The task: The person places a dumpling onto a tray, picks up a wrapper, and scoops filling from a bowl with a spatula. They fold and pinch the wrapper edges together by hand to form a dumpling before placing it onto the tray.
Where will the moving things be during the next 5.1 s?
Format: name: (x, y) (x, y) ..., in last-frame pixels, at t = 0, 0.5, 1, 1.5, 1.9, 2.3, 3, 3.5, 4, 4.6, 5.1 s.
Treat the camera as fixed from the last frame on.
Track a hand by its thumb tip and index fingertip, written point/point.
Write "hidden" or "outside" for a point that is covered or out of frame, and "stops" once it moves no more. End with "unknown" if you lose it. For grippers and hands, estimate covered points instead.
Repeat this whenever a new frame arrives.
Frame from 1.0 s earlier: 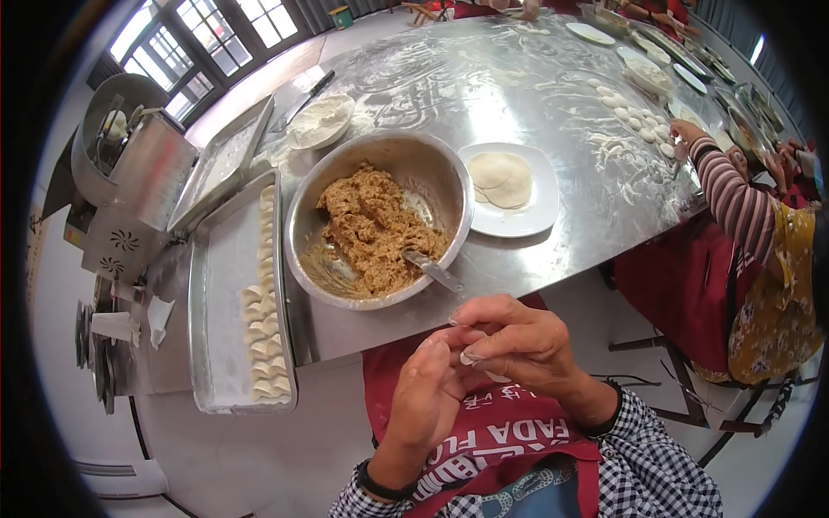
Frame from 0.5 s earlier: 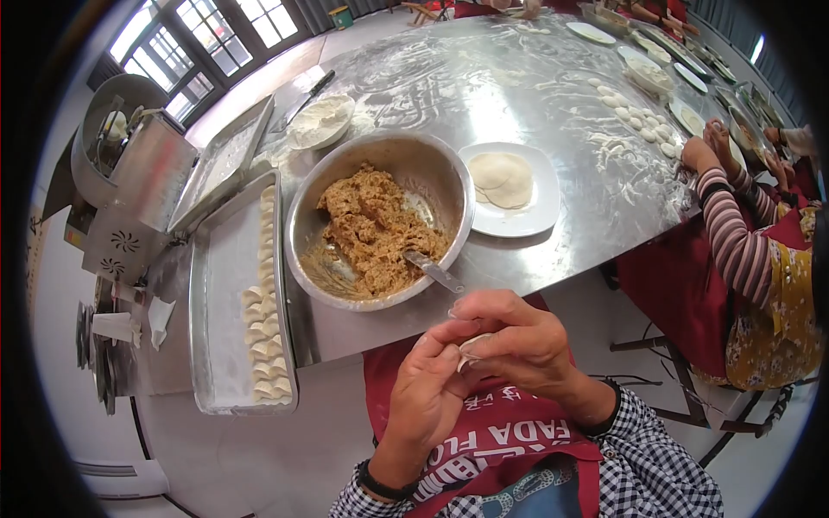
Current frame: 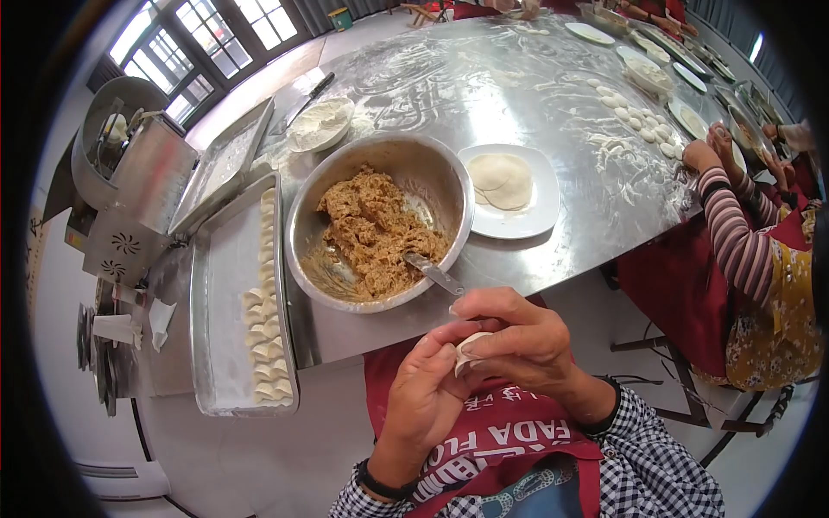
white dumpling: (470, 354) (463, 361) (449, 370) (445, 373) (454, 366) (458, 363) (458, 369) (473, 361) stops
left hand: (447, 346)/(473, 322) (439, 344)/(464, 318) (426, 340)/(458, 309) (416, 339)/(449, 310) (431, 347)/(456, 322) (429, 341)/(476, 327) (444, 338)/(488, 325) (453, 337)/(492, 319) (459, 340)/(494, 321) (463, 341)/(501, 330) (457, 342)/(496, 334)
right hand: (473, 363)/(470, 348) (466, 368)/(466, 347) (452, 373)/(451, 346) (447, 382)/(442, 349) (465, 381)/(454, 350) (469, 380)/(464, 363) (475, 386)/(472, 364) (479, 386)/(478, 366) (482, 385)/(481, 366) (487, 392)/(478, 373) (488, 393)/(473, 374)

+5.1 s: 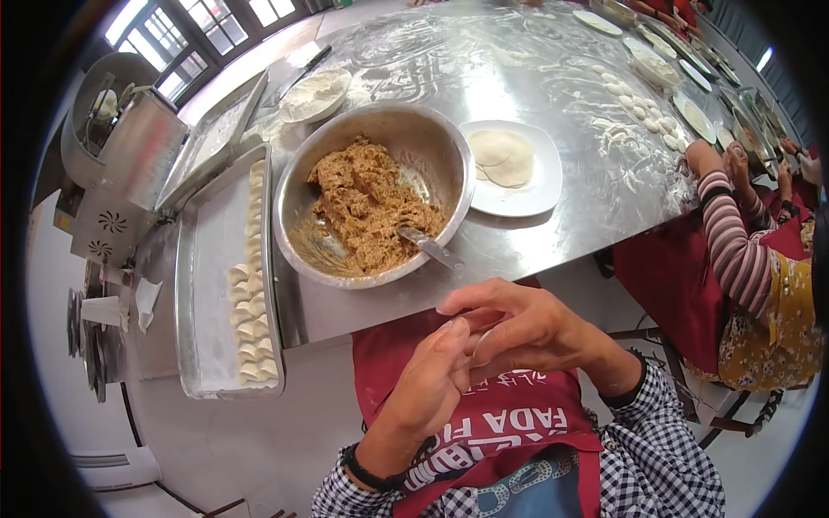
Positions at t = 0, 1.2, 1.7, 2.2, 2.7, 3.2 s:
white dumpling: (473, 348) (461, 340) (450, 338) (444, 335) (451, 347) (447, 344)
left hand: (456, 322)/(496, 315) (416, 303)/(470, 284) (406, 304)/(454, 279) (402, 301)/(445, 273) (396, 308)/(439, 307) (402, 307)/(451, 302)
right hand: (488, 378)/(473, 358) (464, 340)/(463, 318) (452, 334)/(452, 308) (445, 338)/(445, 308) (439, 372)/(455, 315) (444, 358)/(450, 324)

